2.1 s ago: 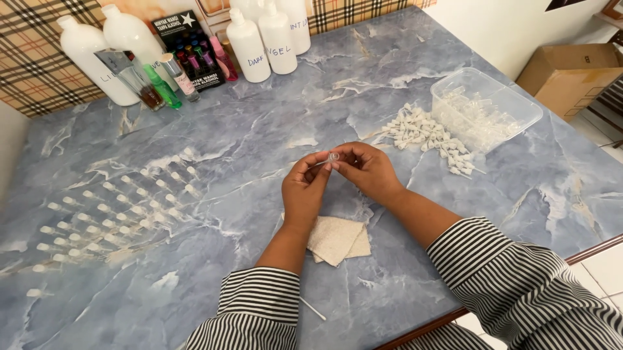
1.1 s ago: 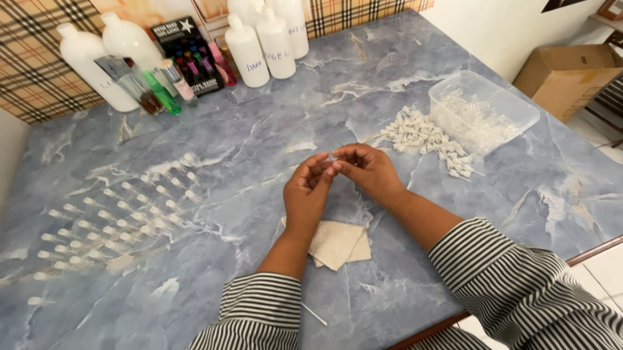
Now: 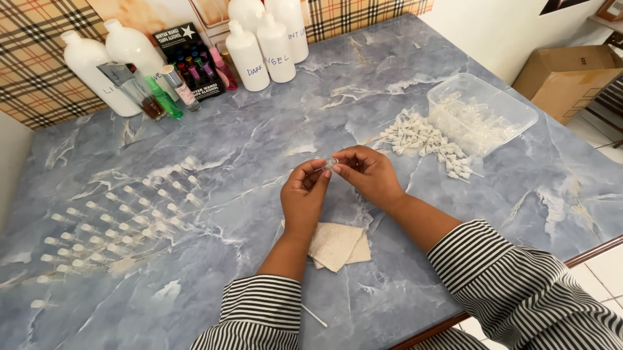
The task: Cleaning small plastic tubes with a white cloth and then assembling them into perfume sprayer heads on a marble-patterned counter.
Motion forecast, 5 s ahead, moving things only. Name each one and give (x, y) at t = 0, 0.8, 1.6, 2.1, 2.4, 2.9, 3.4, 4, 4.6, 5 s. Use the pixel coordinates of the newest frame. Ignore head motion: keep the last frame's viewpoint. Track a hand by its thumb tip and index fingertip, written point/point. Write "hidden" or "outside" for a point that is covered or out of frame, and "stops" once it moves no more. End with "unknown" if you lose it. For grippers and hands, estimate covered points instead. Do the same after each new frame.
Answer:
white cotton swab: (324, 167) (321, 172) (324, 164) (324, 166) (343, 167) (343, 170) (320, 169) (335, 163) (319, 170) (319, 171)

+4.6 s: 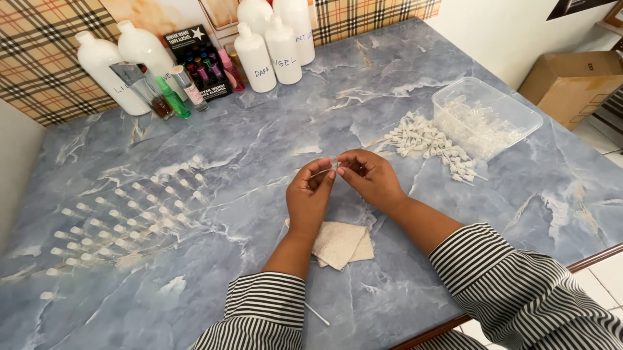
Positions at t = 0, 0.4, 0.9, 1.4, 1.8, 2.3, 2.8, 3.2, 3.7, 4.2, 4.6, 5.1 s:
small clear plastic tube: (334, 162) (334, 165) (335, 165) (335, 165) (335, 163) (330, 167) (336, 163) (335, 161) (333, 166) (328, 160) (330, 162) (317, 161)
white cotton swab: (324, 171) (324, 171) (341, 170) (330, 169) (324, 168) (337, 170) (343, 161) (338, 163) (346, 168) stops
left hand: (334, 172)/(327, 160) (334, 173)/(330, 162) (333, 170)/(330, 160) (335, 174)/(330, 161) (334, 175)/(326, 160) (331, 172)/(321, 158) (334, 172)/(326, 160) (335, 171)/(328, 157) (333, 173)/(327, 163) (332, 171)/(324, 159) (333, 171)/(326, 159) (318, 164)/(314, 159)
right hand: (339, 170)/(339, 160) (339, 172)/(338, 163) (339, 172)/(338, 164) (340, 172)/(339, 162) (342, 165)/(341, 156) (336, 173)/(332, 168) (341, 166)/(341, 153) (339, 167)/(338, 150) (336, 170)/(336, 159) (336, 168)/(335, 163) (336, 170)/(337, 164) (320, 216)/(319, 212)

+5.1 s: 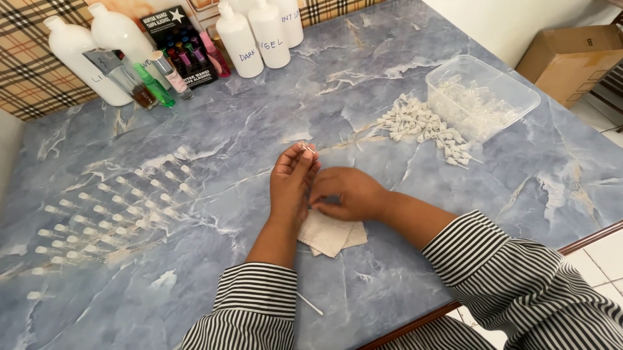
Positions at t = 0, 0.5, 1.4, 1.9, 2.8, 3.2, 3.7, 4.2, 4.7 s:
small clear plastic tube: (308, 149) (320, 150) (325, 151) (331, 152) (326, 154) stops
white cotton swab: (337, 156) (339, 154) (332, 151) (328, 154) (320, 158) (330, 153) stops
left hand: (309, 152)/(304, 147) (314, 154)/(308, 144) (323, 160)/(312, 144) (330, 160)/(327, 148) (324, 162)/(315, 147) (321, 161)/(313, 145) (330, 163)/(323, 145) (327, 162)/(324, 147) (325, 159)/(319, 146)
right hand: (312, 206)/(311, 202) (333, 161)/(330, 146) (335, 157)/(333, 145) (336, 148)/(336, 142) (337, 155)/(332, 145) (337, 155)/(333, 142) (334, 154)/(334, 136) (329, 157)/(330, 147) (330, 156)/(326, 145)

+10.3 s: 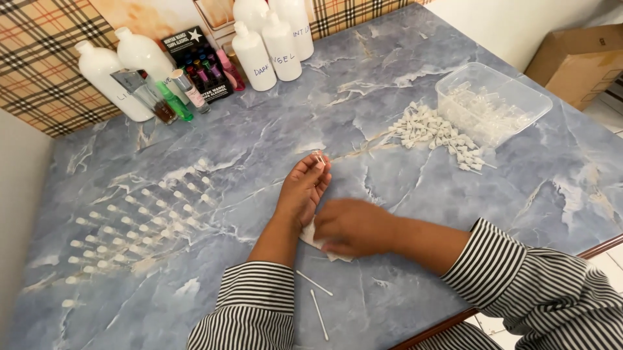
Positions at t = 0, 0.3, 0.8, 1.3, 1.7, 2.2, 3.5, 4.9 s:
small clear plastic tube: (318, 158) (306, 155) (313, 154) (322, 157) (329, 160) hidden hidden hidden
white cloth: (326, 245) (338, 235) (352, 170) (339, 174) (338, 183) (338, 177) (343, 178) (344, 176)
left hand: (322, 163)/(321, 157) (308, 161)/(305, 155) (313, 159)/(306, 149) (335, 170)/(329, 157) (331, 168)/(326, 157) (334, 171)/(328, 159) stops
right hand: (320, 251)/(319, 241) (333, 223)/(331, 214) (351, 159)/(353, 141) (348, 156)/(344, 161) (337, 166)/(336, 163) (338, 164)/(340, 162) (339, 162)/(341, 163) (342, 160)/(346, 161)

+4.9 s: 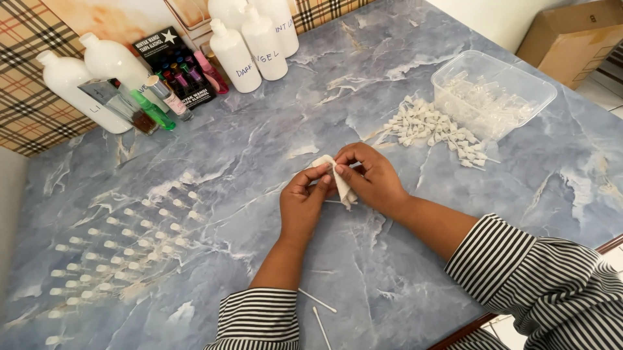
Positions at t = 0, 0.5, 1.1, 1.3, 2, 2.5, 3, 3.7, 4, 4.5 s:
right hand: (336, 165)/(340, 166) (337, 170)/(339, 170) (335, 172)/(333, 162) (334, 172)/(329, 159) (331, 179)/(327, 171) (330, 180)/(328, 169) (331, 178)/(328, 166) stops

